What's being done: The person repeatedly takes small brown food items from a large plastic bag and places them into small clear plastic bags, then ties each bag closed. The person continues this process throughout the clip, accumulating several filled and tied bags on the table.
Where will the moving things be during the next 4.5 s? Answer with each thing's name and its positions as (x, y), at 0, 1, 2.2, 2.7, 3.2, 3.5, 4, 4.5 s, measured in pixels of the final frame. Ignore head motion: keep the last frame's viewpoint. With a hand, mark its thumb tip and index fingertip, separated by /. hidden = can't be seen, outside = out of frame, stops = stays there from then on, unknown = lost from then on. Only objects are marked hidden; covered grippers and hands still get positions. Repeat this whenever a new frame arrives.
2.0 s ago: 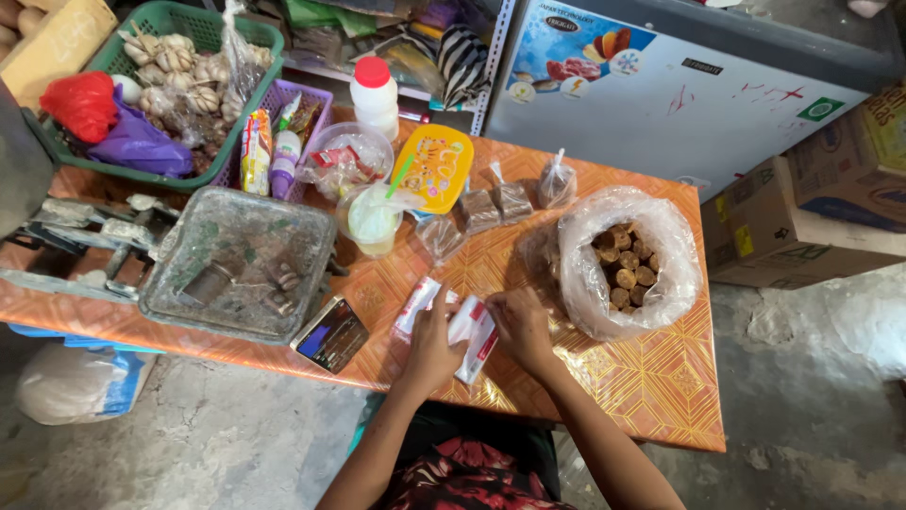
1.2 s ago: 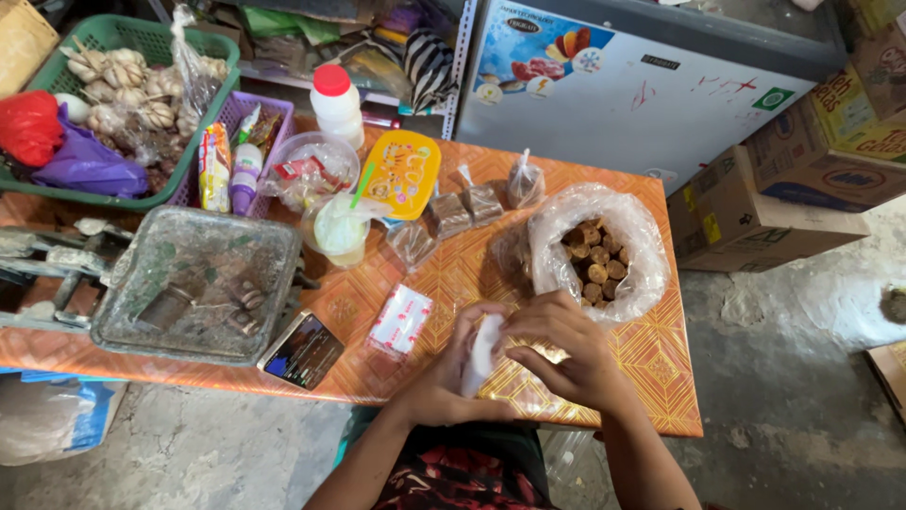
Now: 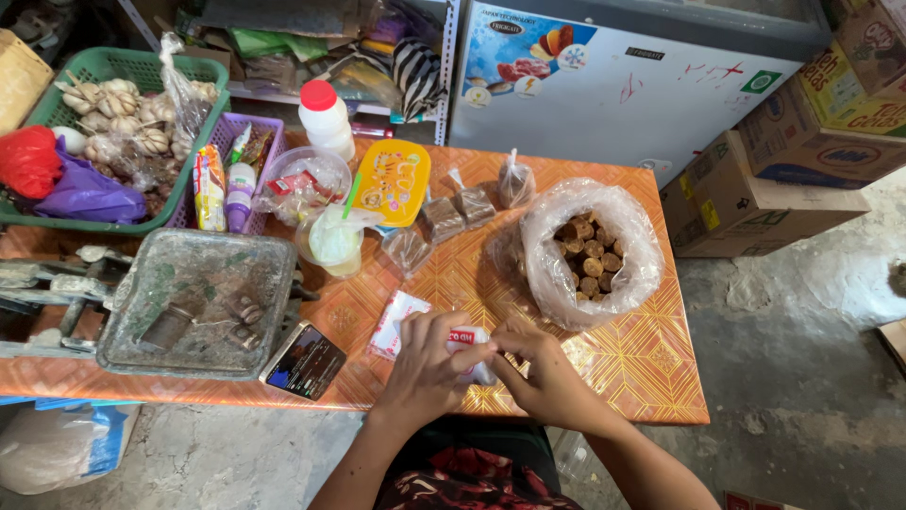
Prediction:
white BOYO pack of plastic bags: (470, 351) (467, 345) (385, 303) (387, 304) (390, 306) stops
small clear plastic bag: hidden (493, 358) (460, 333) (386, 294) (479, 308) (472, 334) (485, 348) (482, 313)
small clear plastic bag: hidden hidden (484, 277) (460, 276) (474, 256) stops
left hand: (472, 370)/(493, 341) (474, 383)/(483, 345) (448, 311)/(440, 297) (364, 295)/(367, 287) (442, 316)/(410, 309) (503, 359)/(492, 353) (461, 336)/(456, 326) (471, 331)/(487, 317)
right hand: (487, 360)/(484, 361) (521, 341)/(517, 346) (489, 302)/(491, 306) (475, 290)/(488, 264) (523, 334)/(529, 342) (489, 366)/(502, 366) (506, 350)/(521, 335) (579, 273)/(584, 266)

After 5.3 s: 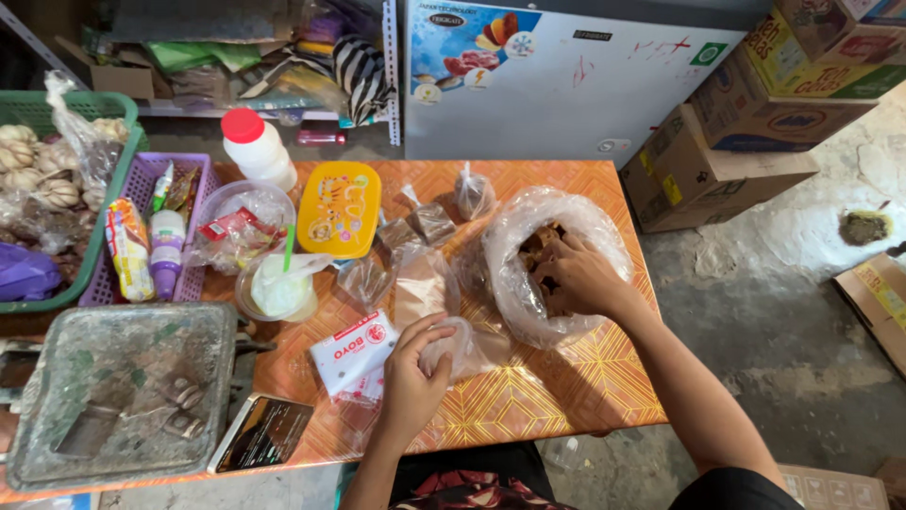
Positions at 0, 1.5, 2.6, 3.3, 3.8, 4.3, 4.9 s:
brown palm sugar piece: hidden hidden hidden (534, 306) (477, 352) hidden hidden
left hand: (445, 356)/(450, 332) (430, 359)/(434, 334) (429, 361)/(433, 337) (462, 357)/(462, 325) (462, 373)/(459, 326) (456, 351)/(455, 303) (458, 359)/(449, 339)
right hand: (552, 302)/(536, 283) (570, 271)/(548, 263) (548, 295)/(539, 271) (559, 325)/(552, 282) (497, 370)/(488, 328) (468, 350)/(465, 326) (474, 370)/(478, 362)

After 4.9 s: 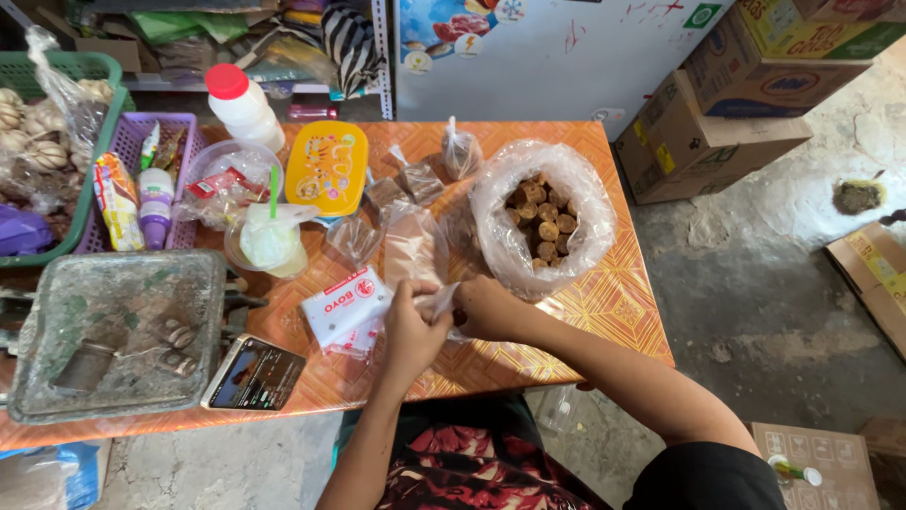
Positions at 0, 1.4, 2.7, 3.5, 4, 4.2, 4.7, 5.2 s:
small clear plastic bag: (442, 307) (442, 336) (444, 337) (431, 342) (442, 339) (445, 331) stops
left hand: (446, 314)/(437, 295) (432, 328)/(442, 315) (432, 327)/(439, 312) (415, 323)/(427, 292) (422, 317)/(429, 290) (424, 323)/(429, 296) (425, 329)/(429, 296) (430, 330)/(430, 298)
right hand: (462, 325)/(466, 318) (542, 239)/(546, 238) (532, 222)/(547, 204) (436, 336)/(435, 323) (442, 330)/(444, 324) (480, 287)/(486, 285) (550, 223)/(549, 216) (544, 229)/(548, 204)

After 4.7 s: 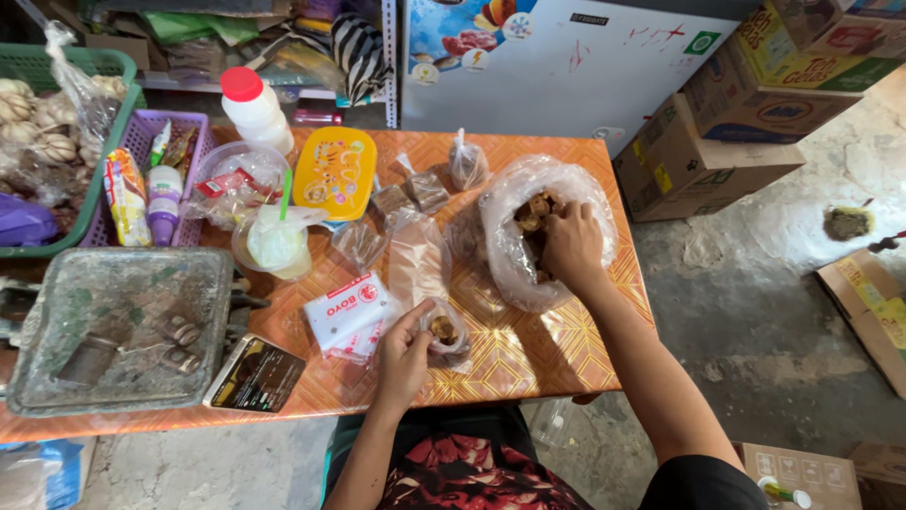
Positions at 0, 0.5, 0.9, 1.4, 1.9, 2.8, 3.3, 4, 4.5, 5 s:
small clear plastic bag: (446, 334) (447, 336) (443, 339) (440, 351) (432, 350) (442, 356) (453, 342) (447, 325) stops
brown palm sugar piece: hidden hidden (547, 227) (435, 331) hidden hidden hidden (449, 314) stops
left hand: (426, 336)/(431, 303) (431, 337)/(433, 306) (425, 342)/(428, 308) (420, 357)/(422, 317) (424, 343)/(425, 312) (433, 343)/(443, 307) (447, 345)/(455, 305) (433, 332)/(436, 294) stops
right hand: (553, 236)/(552, 229) (546, 242)/(551, 218) (545, 238)/(561, 215) (443, 344)/(443, 314) (431, 355)/(425, 328) (448, 376)/(454, 363) (451, 372)/(463, 356) (569, 226)/(552, 217) (550, 243)/(555, 241) (548, 243)/(547, 237)

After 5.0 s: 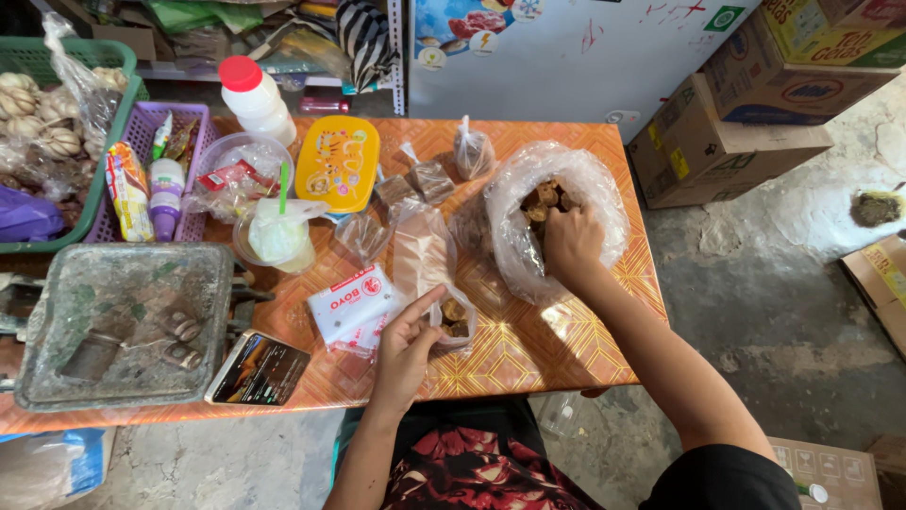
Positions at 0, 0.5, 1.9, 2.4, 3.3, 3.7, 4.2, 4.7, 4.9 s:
small clear plastic bag: (453, 322) (454, 320) (472, 339) (467, 342) (454, 345) (439, 339) (431, 363) (430, 370) (429, 373)
left hand: (440, 327)/(442, 289) (443, 320)/(446, 282) (453, 326)/(452, 285) (471, 356)/(464, 294) (471, 318)/(481, 323) (463, 333)/(462, 328) (455, 368)/(448, 341) (458, 381)/(446, 346) (457, 373)/(444, 350)
right hand: (558, 235)/(557, 228) (512, 279)/(510, 252) (475, 334)/(476, 329) (469, 347)/(476, 340) (557, 235)/(557, 234) (484, 298)/(480, 277) (422, 343)/(435, 343) (437, 360)/(420, 328) (430, 363)/(409, 350)

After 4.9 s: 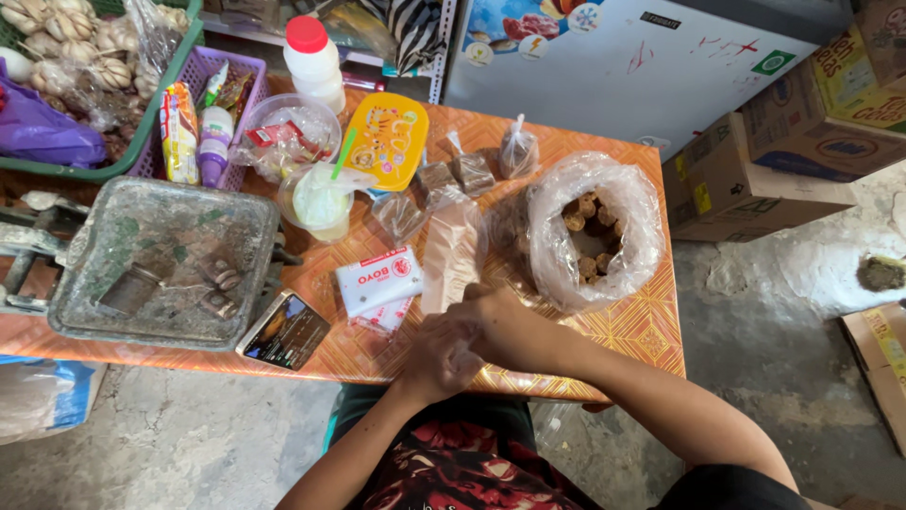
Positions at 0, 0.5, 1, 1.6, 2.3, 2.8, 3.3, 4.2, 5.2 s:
small clear plastic bag: (459, 354) (463, 341) (461, 345) (472, 345) (454, 398) (483, 418) (491, 384) (493, 365) (457, 343)
left hand: (481, 359)/(472, 335) (486, 352)/(476, 330) (484, 347)/(473, 338) (477, 359)/(483, 345) (476, 353)/(490, 369) (496, 380)/(527, 337) (492, 340)/(524, 314) (511, 353)/(523, 337) (465, 306)/(458, 285)
right hand: (466, 343)/(447, 328) (477, 297)/(476, 289) (459, 333)/(475, 333) (479, 308)/(487, 304) (513, 366)/(506, 346) (528, 390)/(523, 371) (525, 313)/(529, 316) (506, 335)/(505, 330) (487, 329)/(485, 315)

